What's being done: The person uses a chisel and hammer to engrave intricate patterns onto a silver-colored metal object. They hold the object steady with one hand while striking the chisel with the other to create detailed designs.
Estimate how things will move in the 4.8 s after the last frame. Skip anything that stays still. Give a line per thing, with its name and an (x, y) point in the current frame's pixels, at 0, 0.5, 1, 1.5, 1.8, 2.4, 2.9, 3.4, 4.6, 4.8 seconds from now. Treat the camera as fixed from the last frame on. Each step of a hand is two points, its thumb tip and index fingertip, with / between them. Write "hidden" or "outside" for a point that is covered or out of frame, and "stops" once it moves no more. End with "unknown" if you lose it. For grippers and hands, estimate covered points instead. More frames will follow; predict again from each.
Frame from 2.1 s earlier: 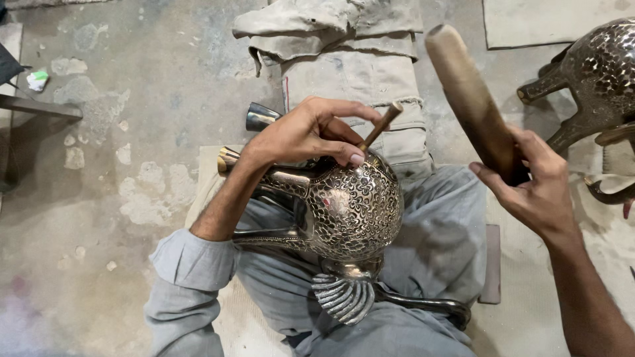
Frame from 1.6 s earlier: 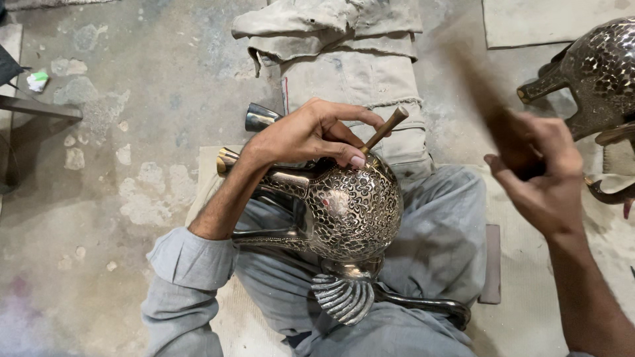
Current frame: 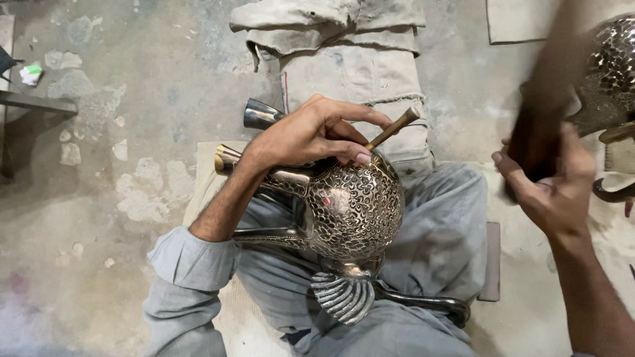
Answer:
wooden striking stick: (546, 99) (514, 120) (509, 120) (516, 119) (559, 98) (468, 132) (464, 137) (452, 126) (534, 105) (481, 118)
small metal chisel: (392, 130) (393, 130) (393, 131) (394, 132) (393, 133) (382, 115) (389, 125) stops
right hand: (496, 157)/(516, 125) (497, 157)/(516, 131) (493, 157)/(512, 126) (495, 156)/(515, 132) (492, 162)/(515, 131) (471, 183)/(484, 144) (478, 172)/(483, 131) (473, 163)/(486, 135) (487, 155)/(509, 117) (492, 156)/(509, 117)

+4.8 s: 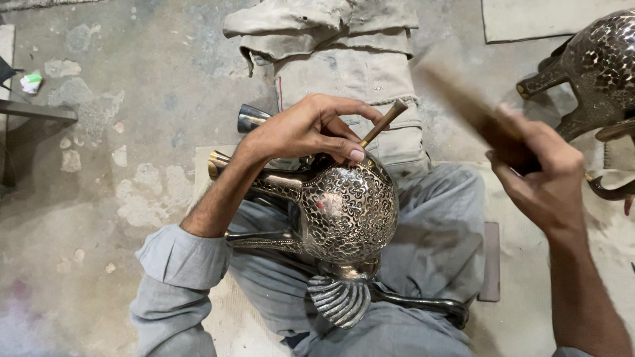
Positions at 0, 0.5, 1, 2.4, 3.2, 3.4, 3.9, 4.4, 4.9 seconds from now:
wooden striking stick: (478, 117) (480, 119) (470, 120) (500, 124) (457, 129) (471, 138) (458, 129) (473, 114) (397, 48)
small metal chisel: (383, 124) (385, 125) (386, 125) (388, 127) (386, 128) (387, 128) (390, 125) (312, 134) (305, 138)
engraved shiny metal elephant: (345, 212) (345, 212) (345, 212) (344, 213) (344, 211) (346, 212) (349, 209) (354, 203) (356, 200)
left hand: (362, 156)/(383, 119) (362, 156)/(384, 119) (363, 156)/(385, 118) (364, 158)/(387, 119) (364, 157)/(388, 120) (365, 157)/(388, 119) (365, 155)/(389, 118) (330, 160)/(312, 129) (329, 159)/(305, 135)
right hand: (490, 156)/(506, 116) (488, 161)/(505, 118) (485, 167)/(500, 123) (479, 173)/(490, 134) (478, 167)/(494, 127) (478, 172)/(493, 133) (476, 172)/(487, 132) (476, 170)/(483, 122) (470, 56)/(428, 20)

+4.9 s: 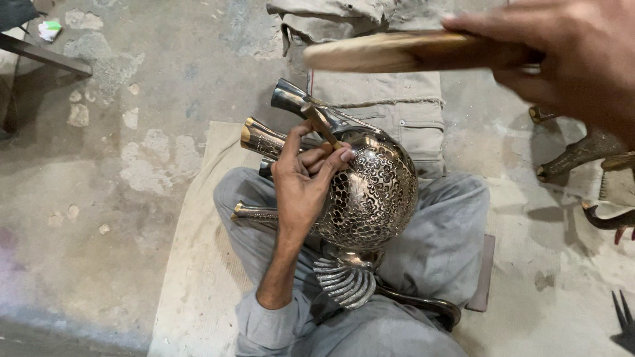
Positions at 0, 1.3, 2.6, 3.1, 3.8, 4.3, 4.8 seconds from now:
wooden striking stick: (427, 53) (402, 49) (394, 9) (393, 8) (399, 35) (415, 35) (412, 35)
small metal chisel: (322, 126) (325, 122) (326, 119) (329, 117) (332, 116) (333, 116) (311, 124)
right hand: (495, 71)/(462, 30) (488, 50)/(430, 10) (475, 31)/(489, 30) (484, 28)/(485, 17) (474, 40)/(465, 27) (487, 30)/(493, 24) (489, 45)/outside

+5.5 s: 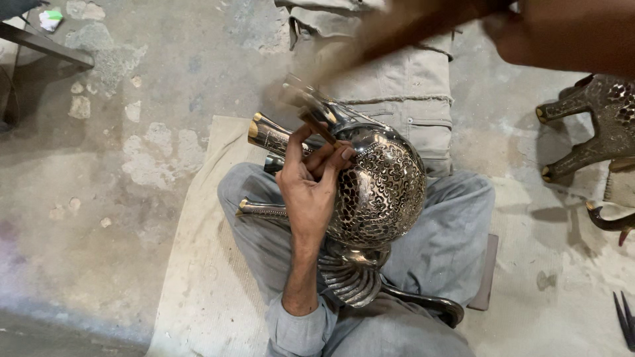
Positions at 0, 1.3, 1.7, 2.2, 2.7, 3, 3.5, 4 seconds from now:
wooden striking stick: (402, 32) (382, 22) (402, 42) (409, 41) (461, 92) (466, 89) (400, 33) (372, 54)
small metal chisel: (319, 127) (322, 119) (324, 117) (326, 116) (321, 134) (331, 129) (325, 134) (324, 135)
right hand: (472, 22)/(472, 12) (469, 21)/(466, 8) (486, 25)/(486, 16) (480, 30)/outside (486, 140)/(501, 97) (513, 132)/(503, 76) (484, 66)/(455, 23) (451, 49)/(429, 22)

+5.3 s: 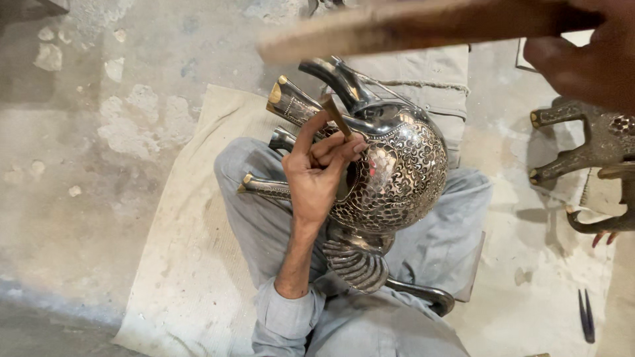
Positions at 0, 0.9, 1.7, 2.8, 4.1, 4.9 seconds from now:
wooden striking stick: (437, 25) hidden (481, 9) (436, 63) (454, 63) (507, 5)
small metal chisel: (337, 118) (342, 119) (343, 122) (349, 124) (347, 121) (346, 115)
right hand: (522, 50)/(480, 3) (507, 40)/(491, 20) (510, 47)/(483, 22) (518, 57)/(477, 28) (548, 67)/(489, 28) (523, 59)/(479, 28)

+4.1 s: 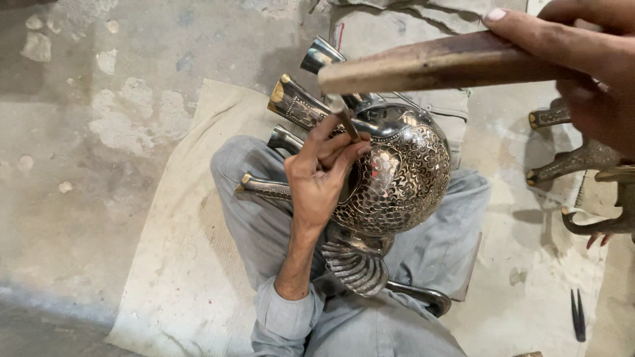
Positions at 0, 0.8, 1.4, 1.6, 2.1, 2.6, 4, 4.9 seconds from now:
wooden striking stick: (456, 63) (512, 5) (471, 67) (470, 108) (557, 37) (552, 41) (490, 61) (470, 89)
small metal chisel: (346, 120) (345, 114) (369, 113) (376, 113) (377, 108) (378, 110) (378, 117) (381, 120)
left hand: (356, 145)/(341, 109) (354, 142)/(339, 108) (370, 141)/(362, 97) (373, 142)/(370, 101) (371, 139)/(372, 100) (371, 139)/(371, 101) (370, 145)/(373, 107) (370, 145)/(376, 105)
right hand: (551, 69)/(494, 29) (525, 60)/(483, 28) (536, 106)/(528, 55) (521, 130)/(501, 85) (564, 100)/(541, 44) (589, 98)/(562, 46) (558, 105)/(546, 49) (562, 104)/(549, 57)

